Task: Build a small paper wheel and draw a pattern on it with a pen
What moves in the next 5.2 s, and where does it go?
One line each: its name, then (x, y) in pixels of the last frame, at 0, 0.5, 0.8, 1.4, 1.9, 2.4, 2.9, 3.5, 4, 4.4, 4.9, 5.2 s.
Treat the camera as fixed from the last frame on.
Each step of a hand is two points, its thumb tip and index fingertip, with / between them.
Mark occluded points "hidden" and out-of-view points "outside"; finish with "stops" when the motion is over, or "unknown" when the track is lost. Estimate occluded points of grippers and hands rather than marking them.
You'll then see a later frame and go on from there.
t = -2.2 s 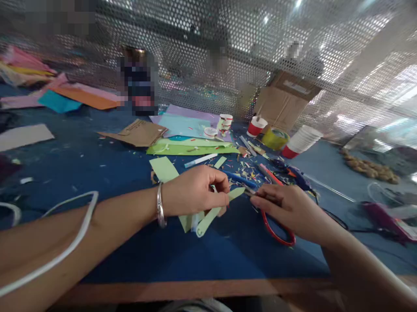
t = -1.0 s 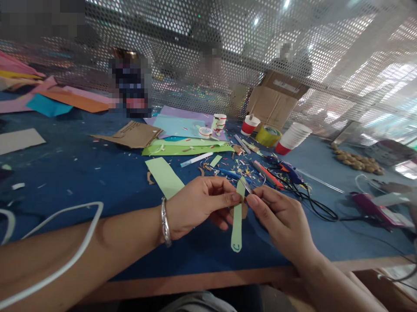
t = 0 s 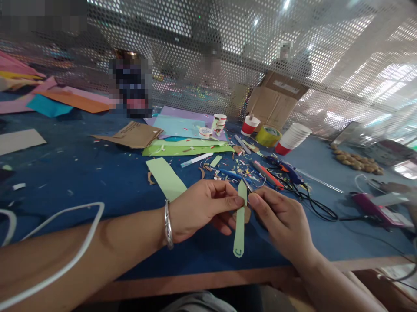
narrow green paper strip: (240, 219) (225, 190) (220, 185) (225, 193) (227, 198) (227, 197) (224, 189) (219, 188) (216, 186) (219, 182) (221, 182) (216, 190)
red-handled scissors: (251, 193) (254, 213) (255, 213) (267, 209) (267, 209) (266, 209) (254, 214) (251, 225) stops
left hand: (263, 199)/(238, 205) (234, 178)/(227, 181) (230, 177)/(227, 174) (235, 188)/(233, 186) (234, 193)/(235, 190) (236, 191)/(235, 187) (229, 180)/(229, 174) (227, 179)/(227, 171) (219, 170)/(221, 165) (210, 158)/(203, 172) (203, 188)/(200, 188) (218, 181)/(213, 179)
right hand: (249, 197)/(250, 212) (240, 211)/(254, 221) (239, 212)/(254, 223) (259, 198)/(262, 210) (260, 200)/(264, 213) (260, 197)/(265, 211) (240, 212)/(253, 219) (234, 201)/(231, 185) (233, 186)/(224, 183) (234, 186)/(225, 181) (237, 184)/(226, 177) (234, 189)/(221, 182)

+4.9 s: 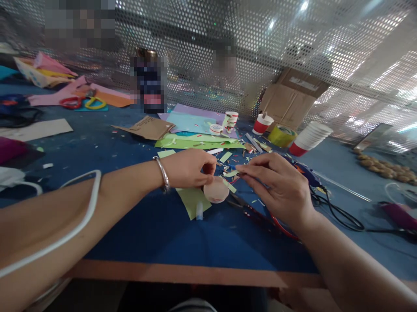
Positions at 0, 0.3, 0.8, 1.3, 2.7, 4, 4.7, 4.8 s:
narrow green paper strip: (231, 173) (225, 181) (222, 181) (231, 182) (228, 183) (226, 184) (230, 184) (234, 183)
cut-down paper cup base: (216, 190) (222, 185) (224, 188) (229, 182) (229, 180) (229, 181) (240, 185) (241, 180)
left hand: (212, 180)/(208, 180) (227, 173)/(222, 170) (235, 169)/(230, 171) (234, 168)/(231, 166) (233, 165)/(232, 162) (237, 167)/(232, 163) (249, 178)/(241, 160) (246, 201)/(242, 155)
right hand: (248, 176)/(236, 167) (244, 182)/(230, 173) (236, 191)/(227, 182) (242, 184)/(235, 167) (246, 175)/(243, 165) (245, 174)/(242, 168) (245, 174)/(243, 177) (245, 174)/(244, 176)

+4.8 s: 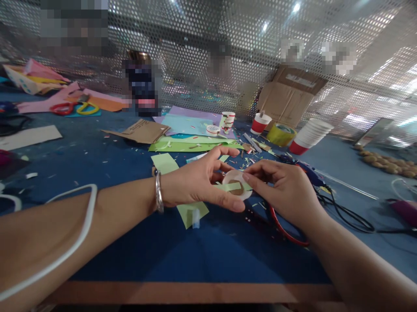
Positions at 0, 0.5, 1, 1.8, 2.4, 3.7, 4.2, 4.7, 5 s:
narrow green paper strip: (233, 186) (221, 146) (212, 130) (228, 105) (218, 116) (239, 159) (233, 162) (233, 159) (235, 158)
cut-down paper cup base: (237, 185) (219, 147) (209, 131) (212, 108) (214, 117) (237, 159) stops
left hand: (245, 207)/(239, 156) (229, 158)/(223, 136) (222, 136)/(215, 125) (228, 116)/(222, 106) (231, 125)/(219, 113) (253, 171)/(237, 152) (251, 173)/(241, 152) (247, 174)/(242, 151) (253, 176)/(243, 150)
right hand: (244, 176)/(242, 178) (264, 152)/(261, 156) (263, 151)/(259, 147) (279, 143)/(279, 141) (259, 153)/(257, 154) (257, 157)/(254, 148) (255, 169)/(250, 168) (257, 168)/(252, 169) (258, 166)/(253, 168)

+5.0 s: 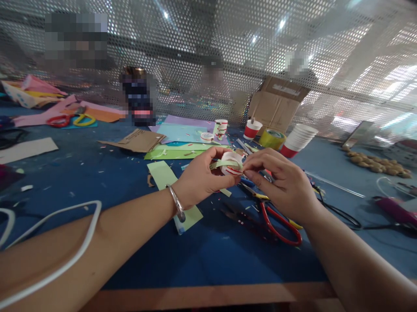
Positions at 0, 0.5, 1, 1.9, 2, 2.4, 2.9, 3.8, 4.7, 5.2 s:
narrow green paper strip: (226, 164) (227, 162) (226, 160) (209, 150) (209, 150) (208, 151) (214, 157) (225, 175) (227, 175) (229, 173)
cut-down paper cup base: (231, 164) (231, 162) (235, 161) (215, 149) (215, 149) (213, 150) (218, 155) (229, 176) (232, 179) (233, 177)
cut-down paper cup base: hidden hidden (223, 185) (223, 185) (221, 184) (223, 181) (235, 171) (235, 176) stops
left hand: (244, 180)/(234, 156) (243, 180)/(234, 154) (244, 179)/(236, 153) (227, 159)/(215, 143) (227, 159)/(215, 142) (224, 159)/(213, 143) (231, 167)/(218, 148) (239, 196)/(236, 169) (242, 191)/(241, 172) (246, 191)/(241, 170)
right hand: (248, 171)/(243, 172) (248, 172)/(243, 172) (250, 172)/(244, 174) (228, 194)/(223, 173) (229, 192)/(224, 173) (228, 190)/(223, 169) (240, 182)/(238, 158) (243, 186)/(234, 164) (245, 189)/(230, 167) (246, 187)/(228, 162)

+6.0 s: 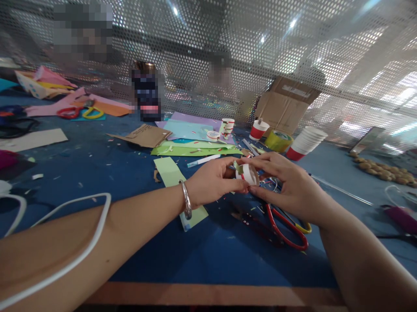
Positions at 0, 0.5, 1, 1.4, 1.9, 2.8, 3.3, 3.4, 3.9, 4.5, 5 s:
cut-down paper cup base: (240, 174) (242, 173) (241, 180) (241, 180) (240, 179) (238, 184) (238, 184) (238, 184) (237, 184) (236, 186) (239, 182)
cut-down paper cup base: (250, 174) (250, 172) (248, 177) (247, 176) (246, 177) (243, 181) (243, 182) (243, 182) (243, 183) (241, 184) (244, 181)
left hand: (251, 186)/(253, 169) (251, 182)/(253, 165) (244, 174)/(249, 166) (243, 177)/(247, 168) (243, 178)/(246, 168) (241, 183)/(240, 172) (238, 182)/(239, 172) (236, 181)/(239, 172) (236, 183)/(238, 171) (240, 180)/(240, 175) (240, 178)/(242, 173)
right hand: (251, 186)/(240, 160) (252, 181)/(241, 159) (250, 183)/(238, 164) (250, 184)/(237, 162) (249, 184)/(237, 164) (244, 189)/(231, 168) (245, 189)/(231, 171) (244, 190)/(230, 170) (245, 192)/(230, 168) (242, 193)/(230, 178) (243, 189)/(232, 166)

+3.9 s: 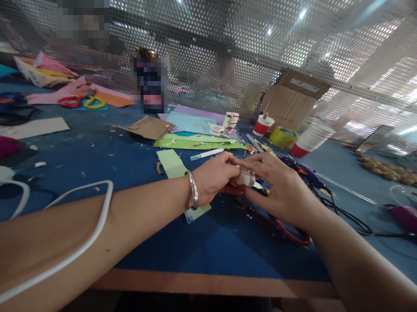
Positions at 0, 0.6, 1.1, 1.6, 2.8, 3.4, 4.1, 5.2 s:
cut-down paper cup base: (241, 178) (240, 180) (243, 176) (239, 173) (242, 167) (242, 162) (242, 156) (244, 168)
cut-down paper cup base: (247, 177) (245, 178) (249, 174) (241, 169) (242, 167) (242, 162) (242, 161) (248, 170)
left hand: (240, 177)/(242, 165) (245, 174)/(244, 169) (244, 172)/(246, 167) (244, 162)/(246, 168) (257, 165)/(250, 158) (251, 167)/(247, 150) (255, 169)/(250, 152) (256, 176)/(253, 151)
right hand: (249, 186)/(234, 162) (246, 186)/(234, 171) (247, 182)/(236, 159) (251, 181)/(240, 158) (266, 157)/(259, 154) (258, 165)/(254, 158) (253, 169)/(255, 164) (260, 167)/(253, 162)

